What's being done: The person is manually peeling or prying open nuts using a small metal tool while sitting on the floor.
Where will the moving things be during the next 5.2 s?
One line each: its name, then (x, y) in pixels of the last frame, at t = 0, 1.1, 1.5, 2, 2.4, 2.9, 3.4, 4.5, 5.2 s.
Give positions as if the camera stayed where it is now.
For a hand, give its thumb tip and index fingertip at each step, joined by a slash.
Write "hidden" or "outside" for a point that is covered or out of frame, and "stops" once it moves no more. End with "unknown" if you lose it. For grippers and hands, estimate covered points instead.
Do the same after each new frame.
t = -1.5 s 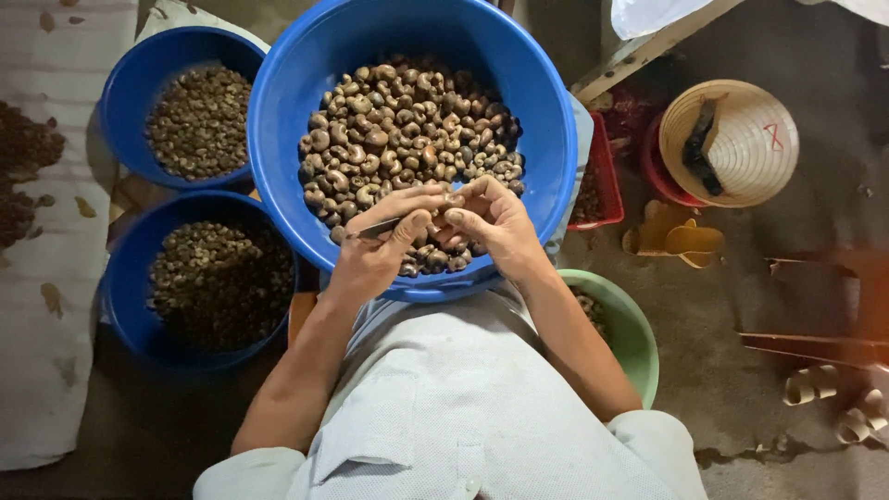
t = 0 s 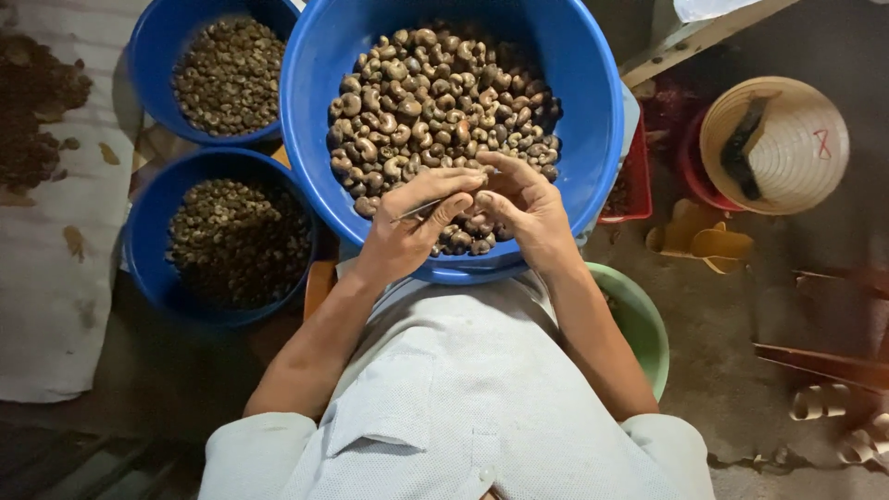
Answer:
small metal knife: (420, 210) (422, 208) (420, 207) (422, 209) (415, 205) (412, 203) (412, 205) (409, 192) (405, 183)
cashew nut: (483, 176) (485, 178) (486, 179) (485, 178) (484, 182) (484, 182) (480, 182) (633, 223) hidden
left hand: (463, 197)/(477, 174) (463, 194)/(480, 174) (465, 193)/(480, 175) (467, 198)/(480, 182) (461, 196)/(476, 181) (455, 193)/(473, 178) (455, 189)/(470, 174) (450, 181)/(466, 169) (445, 170)/(461, 153)
right hand: (484, 195)/(484, 158) (498, 197)/(481, 162) (491, 199)/(477, 170) (490, 197)/(475, 168) (493, 196)/(479, 173) (488, 195)/(482, 173) (483, 193)/(475, 175) (625, 225)/(632, 226) (611, 205)/(622, 191)

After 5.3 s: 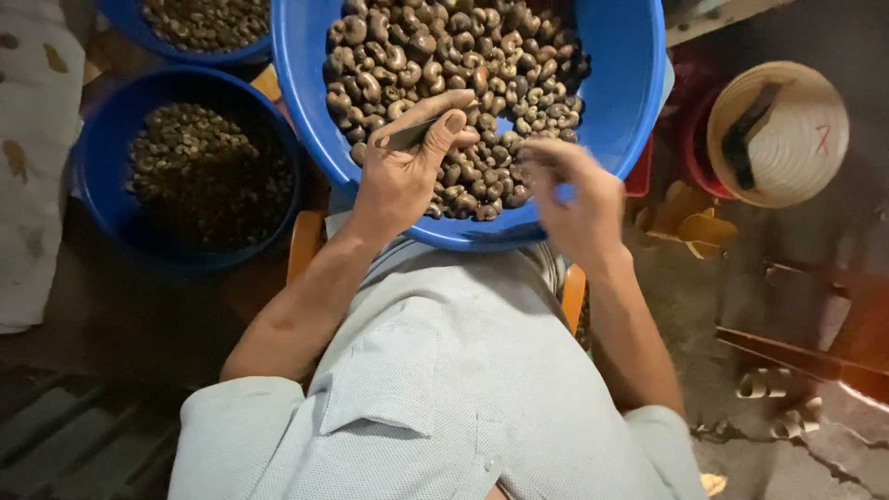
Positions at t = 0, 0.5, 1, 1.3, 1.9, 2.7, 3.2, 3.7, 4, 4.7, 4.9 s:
small metal knife: (407, 136) (394, 131) (443, 166) (433, 168) (435, 166) (429, 163) (435, 171) (434, 171) (423, 162) (434, 171) (434, 170)
cashew nut: hidden hidden (513, 133) (516, 137) (512, 145) (509, 147) (515, 149) (519, 146) (517, 146) (515, 147) (512, 151)
left hand: (461, 125)/(468, 97) (441, 112)/(457, 91) (488, 147)/(514, 124) (484, 154)/(506, 133) (482, 155)/(506, 135) (479, 159)/(500, 130) (480, 162)/(504, 136) (483, 164)/(505, 140) (476, 154)/(499, 133) (487, 162)/(511, 141) (486, 162)/(507, 135)
right hand: (534, 171)/(536, 150) (450, 185)/(448, 170) (529, 141)/(520, 122) (513, 156)/(515, 124) (505, 163)/(515, 137) (506, 164)/(516, 132) (518, 166)/(519, 134) (527, 161)/(524, 134) (527, 160)/(524, 136) (513, 168)/(519, 138) (510, 169)/(518, 139)

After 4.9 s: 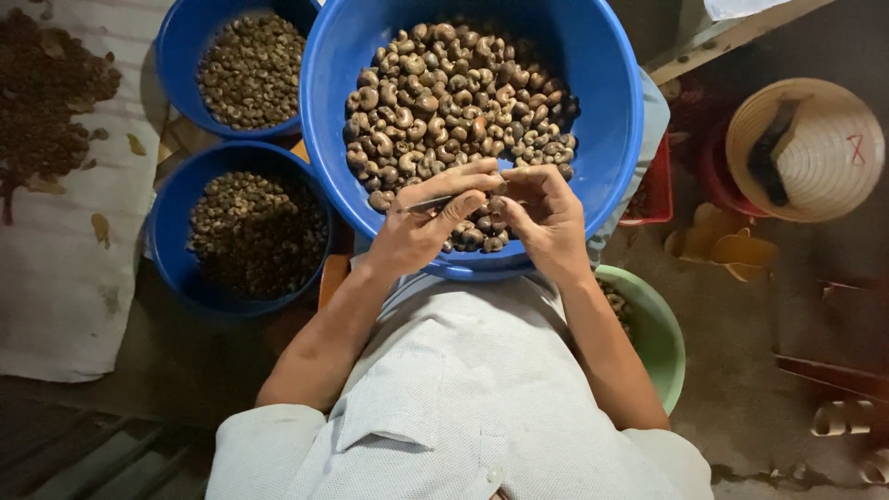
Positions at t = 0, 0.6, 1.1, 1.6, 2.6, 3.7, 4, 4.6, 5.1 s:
small metal knife: (429, 204) (433, 208) (433, 207) (430, 205) (428, 192) (424, 186) (428, 198) (422, 205) (429, 207)
left hand: (474, 194)/(492, 170) (476, 200)/(495, 180) (476, 200)/(495, 180) (480, 199)/(496, 181) (469, 184)/(486, 171) (472, 176)/(484, 167) (475, 183)/(496, 170) (470, 195)/(490, 176) (476, 196)/(494, 179)
right hand: (501, 199)/(507, 173) (510, 196)/(516, 169) (511, 194)/(522, 165) (505, 200)/(512, 172) (602, 301)/(623, 299) (491, 220)/(491, 200) (509, 196)/(503, 170) (503, 202)/(499, 170) (503, 202)/(511, 175)

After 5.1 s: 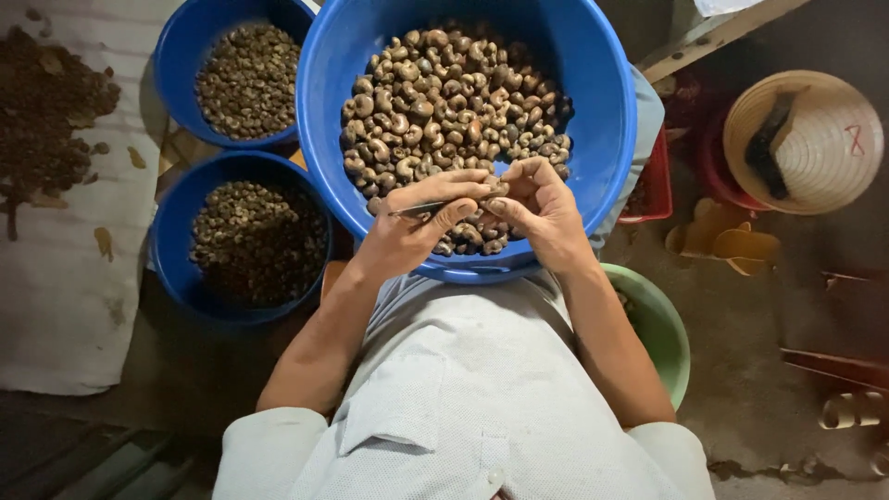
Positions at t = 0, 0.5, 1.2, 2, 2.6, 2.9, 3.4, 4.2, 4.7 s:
cashew nut: (496, 187) (498, 187) (492, 182) (498, 182) (496, 183) (498, 185) (635, 200) hidden hidden
left hand: (467, 197)/(485, 179) (467, 196)/(485, 173) (467, 196)/(485, 176) (475, 200)/(491, 180) (469, 200)/(485, 178) (464, 203)/(482, 180) (458, 191)/(477, 178) (460, 185)/(480, 174) (454, 180)/(472, 163)
right hand: (497, 201)/(504, 175) (495, 199)/(504, 176) (500, 195)/(482, 187) (503, 200)/(492, 174) (501, 201)/(489, 175) (502, 199)/(493, 177) (626, 205)/(633, 192) (540, 197)/(535, 184) (483, 214)/(490, 193)

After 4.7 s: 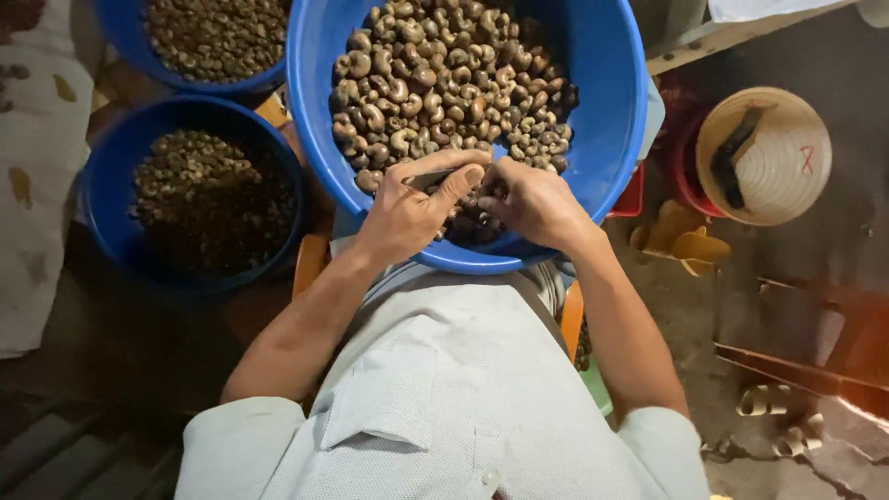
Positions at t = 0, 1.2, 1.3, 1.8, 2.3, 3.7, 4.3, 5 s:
small metal knife: (429, 178) (424, 189) (421, 190) (427, 198) (433, 198) (434, 184) (443, 189) (431, 183)
left hand: (475, 169)/(492, 152) (466, 178)/(489, 157) (477, 178)/(496, 155) (479, 191)/(498, 169) (481, 195)/(500, 171) (476, 172)/(496, 164) (484, 179)/(502, 172) (478, 175)/(496, 162)
right hand: (485, 205)/(494, 183) (497, 182)/(507, 160) (499, 181)/(507, 157) (502, 185)/(503, 147) (507, 190)/(501, 150) (590, 296)/(606, 284) (517, 203)/(526, 187) (512, 173)/(500, 169)

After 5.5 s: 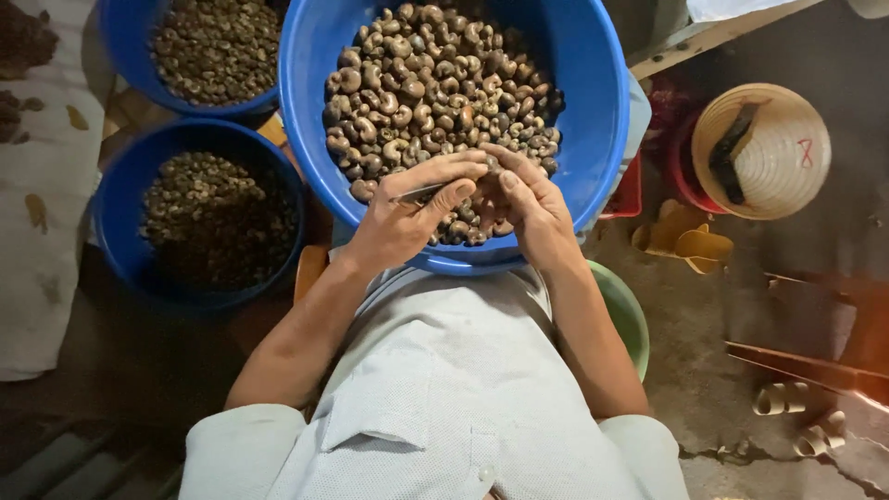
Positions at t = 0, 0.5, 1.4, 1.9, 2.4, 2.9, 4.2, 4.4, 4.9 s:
cashew nut: (492, 164) (487, 169) (492, 171) (496, 169) (497, 177) (491, 179) (495, 177) (496, 185) hidden
left hand: (466, 180)/(485, 157) (464, 183)/(482, 165) (468, 187)/(486, 169) (458, 183)/(477, 159) (466, 186)/(488, 171) (465, 185)/(485, 170) (470, 195)/(488, 174) (470, 195)/(490, 176) (458, 167)/(479, 158)
right hand: (508, 174)/(488, 148) (492, 192)/(489, 155) (513, 177)/(492, 146) (500, 187)/(496, 160) (490, 194)/(491, 168) (489, 199)/(489, 171) (495, 194)/(494, 161) (490, 199)/(490, 170) (606, 219)/(599, 195)

